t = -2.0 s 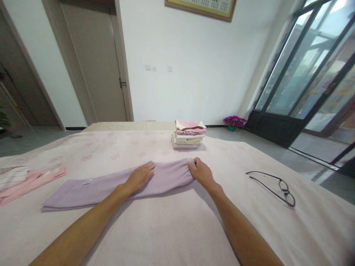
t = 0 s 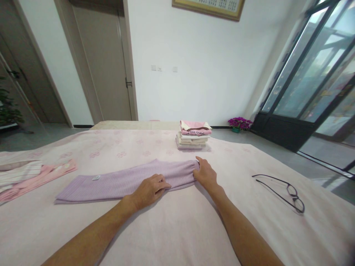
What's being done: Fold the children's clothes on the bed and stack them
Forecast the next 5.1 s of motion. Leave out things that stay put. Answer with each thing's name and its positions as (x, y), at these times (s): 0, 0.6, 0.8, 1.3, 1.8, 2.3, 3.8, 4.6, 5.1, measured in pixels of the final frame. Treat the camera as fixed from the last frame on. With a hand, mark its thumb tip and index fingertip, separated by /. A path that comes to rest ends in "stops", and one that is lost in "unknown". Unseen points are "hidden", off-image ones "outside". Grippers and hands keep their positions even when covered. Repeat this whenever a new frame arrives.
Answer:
left hand: (166, 189)/(172, 188) (148, 162)/(148, 162) (147, 163)/(144, 165) (127, 163)/(128, 160) (79, 179)/(71, 186) (72, 181)/(72, 179) (104, 181)/(108, 179) (156, 171)/(161, 170) (162, 174)/(163, 165)
right hand: (198, 169)/(197, 157) (186, 179)/(179, 172) (186, 179)/(179, 172) (186, 179)/(178, 171) (185, 178)/(178, 171) (185, 178)/(178, 172) (176, 187)/(171, 182) (174, 189)/(173, 191) (176, 174)/(175, 167)

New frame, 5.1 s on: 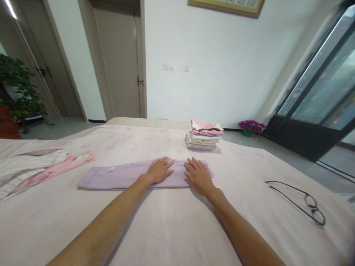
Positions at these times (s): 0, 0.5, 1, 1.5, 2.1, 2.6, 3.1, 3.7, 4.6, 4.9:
left hand: (173, 171)/(173, 162) (167, 176)/(169, 166) (153, 181)/(157, 169) (112, 176)/(114, 166) (107, 174)/(109, 165) (75, 173)/(82, 173) (90, 173)/(85, 181) (97, 173)/(91, 173) (98, 175)/(91, 173) (99, 166)/(97, 164)
right hand: (187, 172)/(185, 165) (191, 172)/(191, 163) (171, 174)/(172, 164) (179, 171)/(183, 162) (200, 169)/(202, 162) (201, 167)/(206, 160) (204, 166)/(209, 162) (204, 167)/(210, 164) (155, 190)/(152, 176) (151, 194)/(146, 183)

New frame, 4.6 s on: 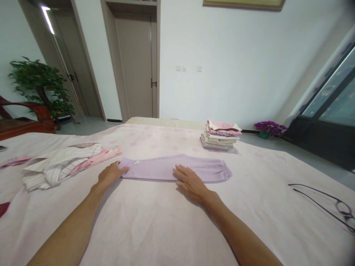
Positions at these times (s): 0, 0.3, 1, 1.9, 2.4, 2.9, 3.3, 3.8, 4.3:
lilac ribbed children's pants: (172, 168) (174, 168) (186, 168) (186, 168) (188, 168) (189, 168) (191, 165) (198, 168) (198, 169)
left hand: (129, 167)/(122, 165) (131, 159)/(128, 157) (158, 177)/(159, 173) (160, 177)/(160, 175) (160, 172)/(162, 171) (162, 173)/(161, 160) (167, 173)/(168, 160) (175, 177)/(186, 169) (177, 180)/(187, 172)
right hand: (179, 183)/(175, 170) (176, 186)/(171, 176) (178, 181)/(172, 180) (166, 173)/(166, 170) (169, 162)/(168, 173) (175, 153)/(175, 158) (191, 143)/(191, 146) (222, 161)/(218, 162) (222, 166)/(222, 164)

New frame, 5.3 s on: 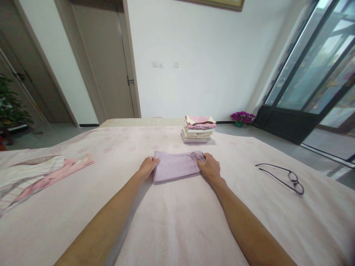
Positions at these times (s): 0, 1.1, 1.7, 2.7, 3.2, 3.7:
lilac ribbed children's pants: (177, 166) (159, 171) (156, 172) (155, 172) (160, 169) (168, 165)
left hand: (161, 159)/(158, 163) (147, 173)/(146, 163) (146, 175)/(146, 164) (133, 171)/(129, 170) (148, 161)/(147, 152) (167, 161)/(170, 157)
right hand: (200, 160)/(203, 157) (180, 166)/(183, 161) (165, 169)/(165, 157) (155, 179)/(155, 167) (156, 179)/(154, 168) (168, 160)/(167, 166)

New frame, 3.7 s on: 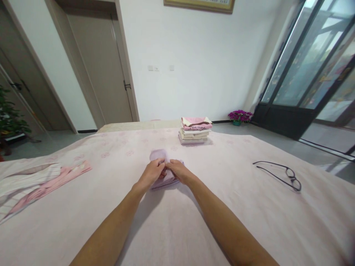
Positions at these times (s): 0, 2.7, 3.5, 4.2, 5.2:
lilac ribbed children's pants: (164, 168) (165, 139) (165, 138) (166, 138) (168, 139)
left hand: (163, 163)/(166, 159) (143, 168)/(144, 162) (144, 167)/(147, 161) (145, 168)/(149, 164) (149, 172)/(148, 164)
right hand: (164, 162)/(164, 168) (169, 137)/(171, 134) (171, 138)/(170, 130) (167, 142)/(169, 137) (171, 169)/(175, 160)

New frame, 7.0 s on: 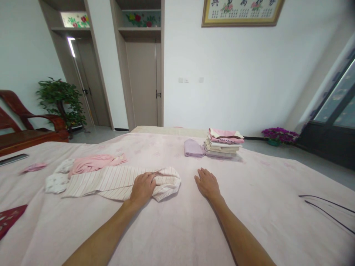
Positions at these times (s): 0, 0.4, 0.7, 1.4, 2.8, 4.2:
cream striped children's pants: (123, 183) (122, 182) (122, 183) (123, 185) (183, 188) (175, 182)
left hand: (154, 180)/(157, 175) (154, 181)/(157, 178) (155, 181)/(155, 183) (154, 177)/(156, 179) (135, 174)/(138, 171) (131, 170)/(128, 172)

